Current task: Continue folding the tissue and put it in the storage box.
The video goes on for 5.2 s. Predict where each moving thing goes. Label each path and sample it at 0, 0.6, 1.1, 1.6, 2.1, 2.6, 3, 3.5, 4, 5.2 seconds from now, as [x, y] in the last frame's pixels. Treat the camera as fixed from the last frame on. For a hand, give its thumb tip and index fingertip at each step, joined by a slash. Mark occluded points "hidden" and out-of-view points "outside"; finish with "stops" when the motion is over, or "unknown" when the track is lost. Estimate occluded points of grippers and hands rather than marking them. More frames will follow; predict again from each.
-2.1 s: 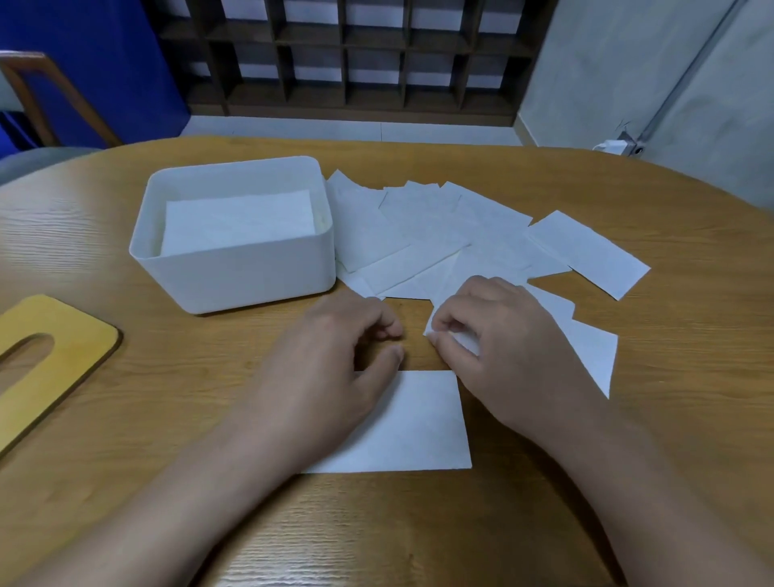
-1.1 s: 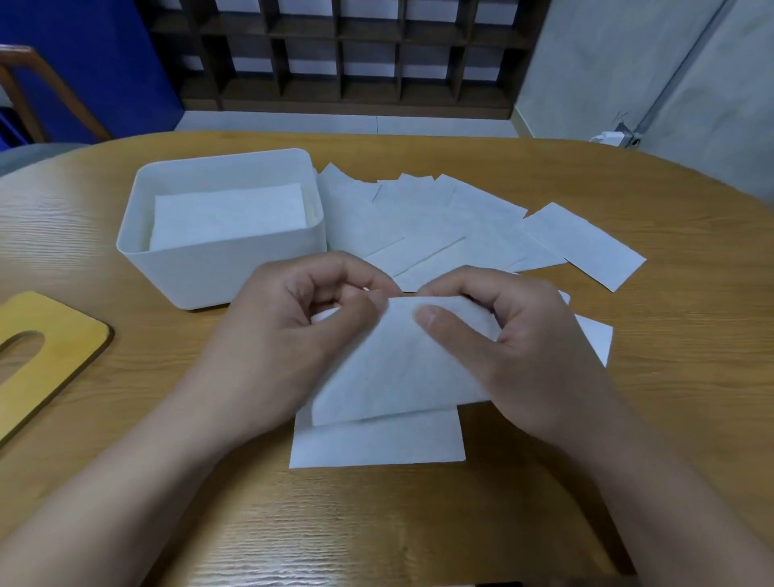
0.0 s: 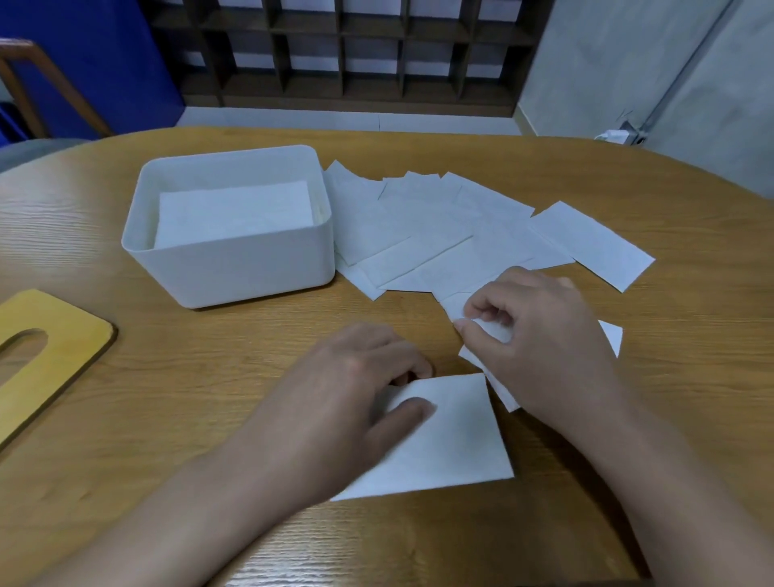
white folded tissue: [505, 345] [479, 345] [426, 323] [439, 423] [422, 450] [426, 447] [395, 321] [368, 313] [367, 319] [221, 140]
left hand: [440, 402]/[435, 380] [397, 351]/[409, 298] [357, 291]/[362, 297] [381, 375]/[363, 389] [413, 419]/[376, 366] [430, 452]/[382, 402] [366, 308]/[350, 307] [338, 328]/[323, 295] [343, 335]/[330, 306] [162, 175]/[161, 177]
right hand: [464, 321]/[474, 327] [445, 347]/[441, 353] [484, 292]/[470, 299] [468, 372]/[483, 367] [450, 412]/[465, 376] [438, 424]/[464, 412] [435, 306]/[436, 307] [407, 327]/[409, 290] [408, 328]/[417, 291] [332, 146]/[349, 133]

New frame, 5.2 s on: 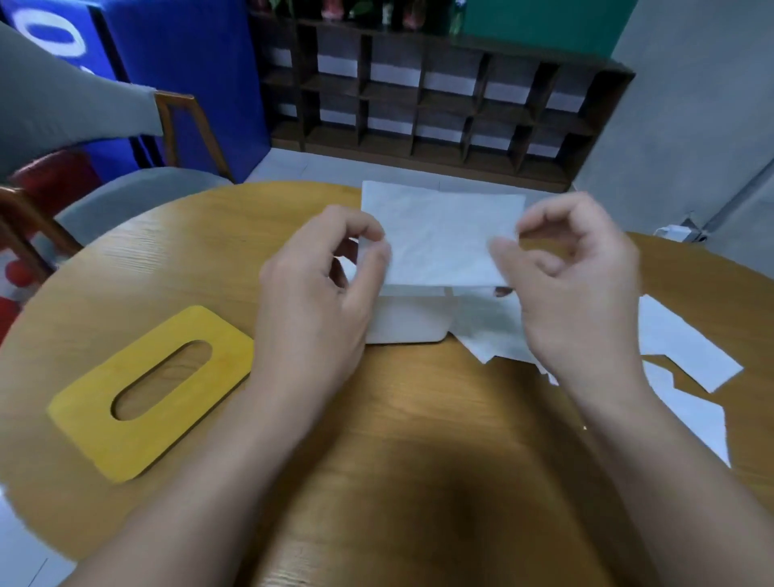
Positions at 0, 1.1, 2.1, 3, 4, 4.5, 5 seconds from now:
white folded tissue: [441, 236] [418, 280] stops
white folded tissue: hidden hidden [678, 419] [606, 412] [487, 411] [479, 411] [553, 461]
white folded tissue: hidden hidden hidden [554, 464] [553, 458] [572, 452] [574, 406]
left hand: [376, 248]/[379, 251] [398, 263]/[396, 271] [554, 423]/[557, 405] [513, 401]/[530, 402] [442, 378]/[430, 380] [425, 383]/[444, 366] [509, 408]/[510, 362]
right hand: [501, 242]/[520, 236] [449, 264]/[461, 253] [596, 418]/[603, 429] [582, 405]/[572, 412] [534, 430]/[544, 392] [548, 450]/[551, 443] [591, 396]/[578, 413]

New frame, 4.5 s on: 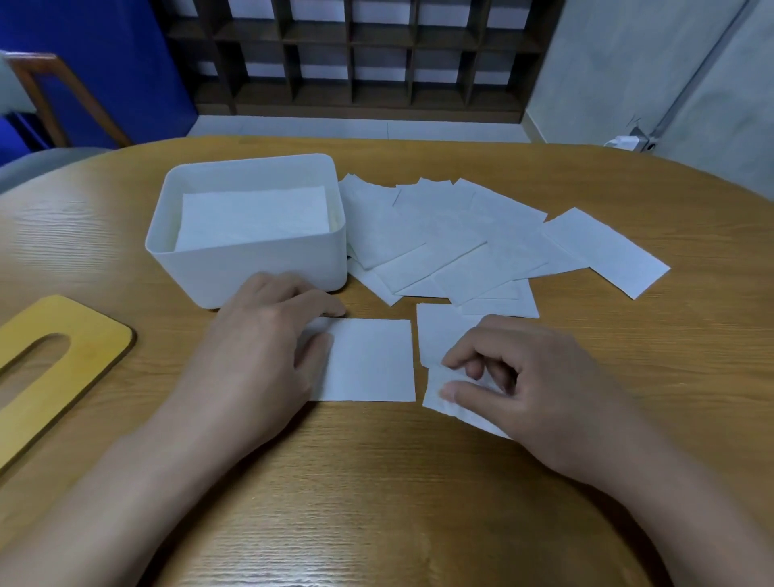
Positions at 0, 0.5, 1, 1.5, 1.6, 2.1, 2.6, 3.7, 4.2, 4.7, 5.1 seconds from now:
white folded tissue: [353, 359] [403, 403] [403, 403] [403, 403] hidden hidden hidden hidden hidden hidden hidden
white folded tissue: [474, 385] [465, 336] [424, 332] [400, 384] [398, 391] [416, 396] [448, 413] [449, 424] [441, 425] stops
white folded tissue: hidden hidden hidden hidden [499, 300] [499, 300] [497, 300] [478, 312] [469, 283] [441, 309] [442, 332]
spread pile of white tissues: [455, 238] [455, 238] [455, 238] [455, 238] [455, 238] [455, 238] [455, 238] [463, 245] [467, 251] stops
left hand: [321, 339]/[340, 317] [398, 350]/[393, 299] [373, 303]/[382, 320] [369, 364]/[369, 336] [372, 373]/[371, 337] [408, 387]/[402, 349] [440, 395]/[434, 364] [446, 384]/[440, 372] [430, 359]/[433, 333] [403, 312]/[407, 315] [389, 317]/[372, 278]
right hand: [446, 388]/[452, 379] [481, 322]/[470, 344] [524, 288]/[476, 278] [447, 347]/[448, 334] [439, 361]/[441, 349] [495, 325]/[501, 320] [497, 304]/[495, 316] [451, 314]/[456, 317] [491, 284]/[484, 294] [436, 350]/[447, 291] [494, 311]/[491, 301]

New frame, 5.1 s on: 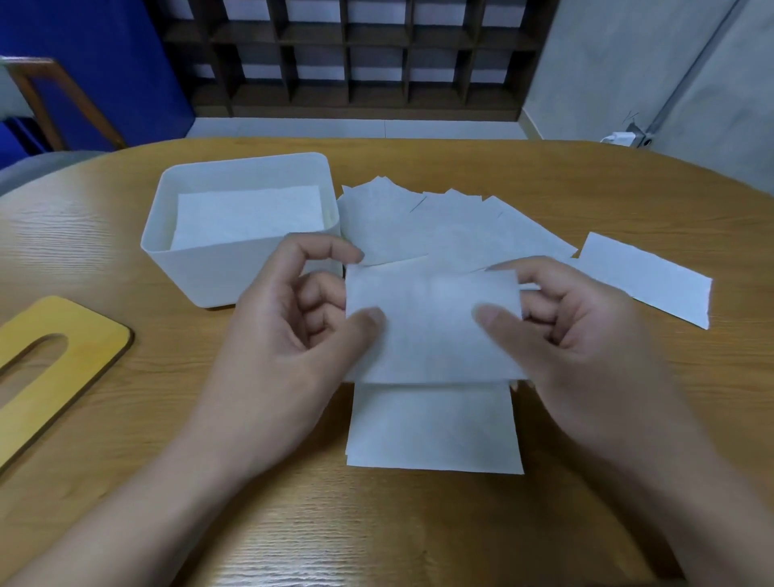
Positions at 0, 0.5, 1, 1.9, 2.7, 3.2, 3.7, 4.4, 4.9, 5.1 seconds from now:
white folded tissue: [433, 326] [438, 417] [440, 416] [402, 329] [391, 335] [393, 337] [385, 313] [244, 176] [247, 214] [247, 218]
left hand: [381, 312]/[363, 274] [407, 395]/[408, 352] [443, 441]/[417, 345] [381, 330]/[363, 313] [372, 341]/[358, 302] [368, 343]/[360, 317] [339, 314]/[307, 249] [163, 186]/[171, 172] [178, 207]/[198, 226] [178, 208]/[202, 230]
right hand: [485, 305]/[483, 295] [465, 405]/[473, 361] [451, 434]/[456, 359] [433, 327]/[454, 263] [420, 342]/[443, 295] [424, 341]/[438, 311] [431, 313]/[444, 282] [302, 169]/[299, 154] [286, 200]/[294, 198] [256, 216]/[267, 195]

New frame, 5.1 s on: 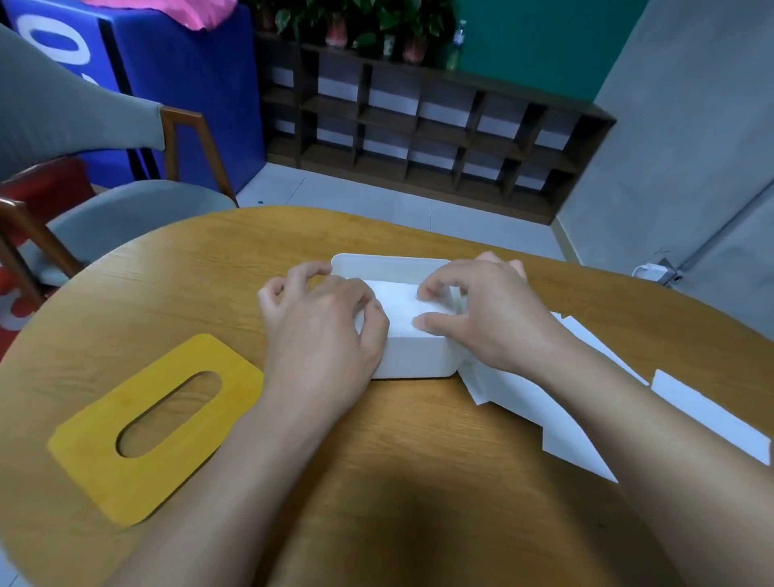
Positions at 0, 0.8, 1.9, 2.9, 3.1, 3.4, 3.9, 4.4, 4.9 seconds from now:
white folded tissue: [506, 374] [506, 374] [536, 419] [536, 414] [539, 413] [537, 409] [568, 403] [575, 457] [533, 521]
spread pile of white tissues: [544, 393] [544, 393] [616, 401] [647, 417] stops
left hand: [366, 299]/[370, 315] [533, 430]/[540, 420] [555, 480]/[561, 464] [553, 480]/[554, 460] [554, 482]/[554, 460] [553, 481]/[553, 460] [545, 446]/[550, 409] [556, 430]/[564, 437] [518, 468]/[503, 472]
right hand: [414, 313]/[423, 297] [546, 393]/[552, 396] [575, 408]/[596, 365] [584, 391]/[597, 372] [592, 385]/[588, 388] [586, 379]/[581, 377] [639, 374]/[628, 371] [641, 431]/[639, 425] [561, 477]/[570, 470]

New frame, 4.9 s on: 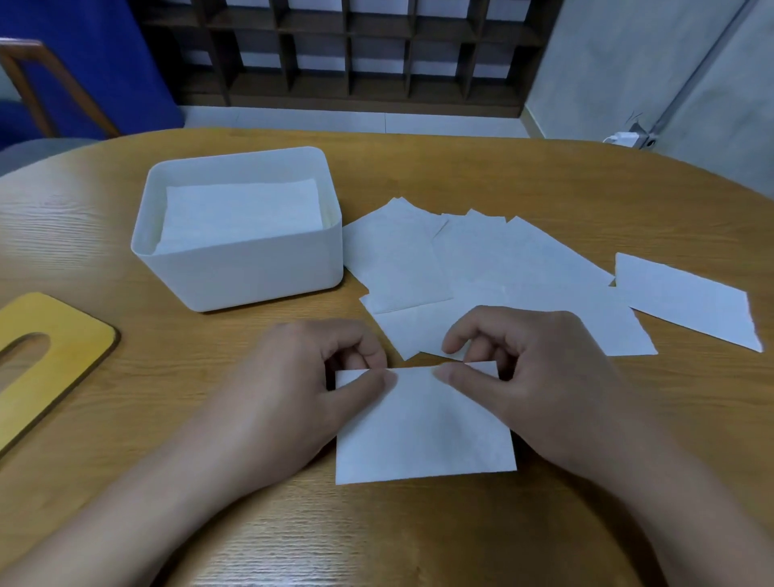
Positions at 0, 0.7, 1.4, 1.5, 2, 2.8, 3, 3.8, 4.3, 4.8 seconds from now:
white folded tissue: [402, 266] [402, 266] [402, 266] [402, 266] [401, 269] [412, 310] [412, 284] [425, 432] stops
left hand: [390, 370]/[375, 378] [396, 344]/[398, 302] [396, 346]/[390, 297] [397, 344]/[391, 299] [387, 339]/[385, 283] [393, 320]/[392, 287] [370, 293]/[377, 302] [404, 405]/[396, 361] [404, 372]/[399, 363] [403, 356]/[407, 344]
right hand: [442, 370]/[452, 361] [449, 294]/[460, 284] [439, 297]/[437, 275] [440, 294]/[437, 284] [444, 284]/[433, 283] [442, 303]/[436, 310] [489, 266]/[486, 276] [457, 391]/[468, 382] [448, 341]/[450, 335] [453, 334]/[453, 351]

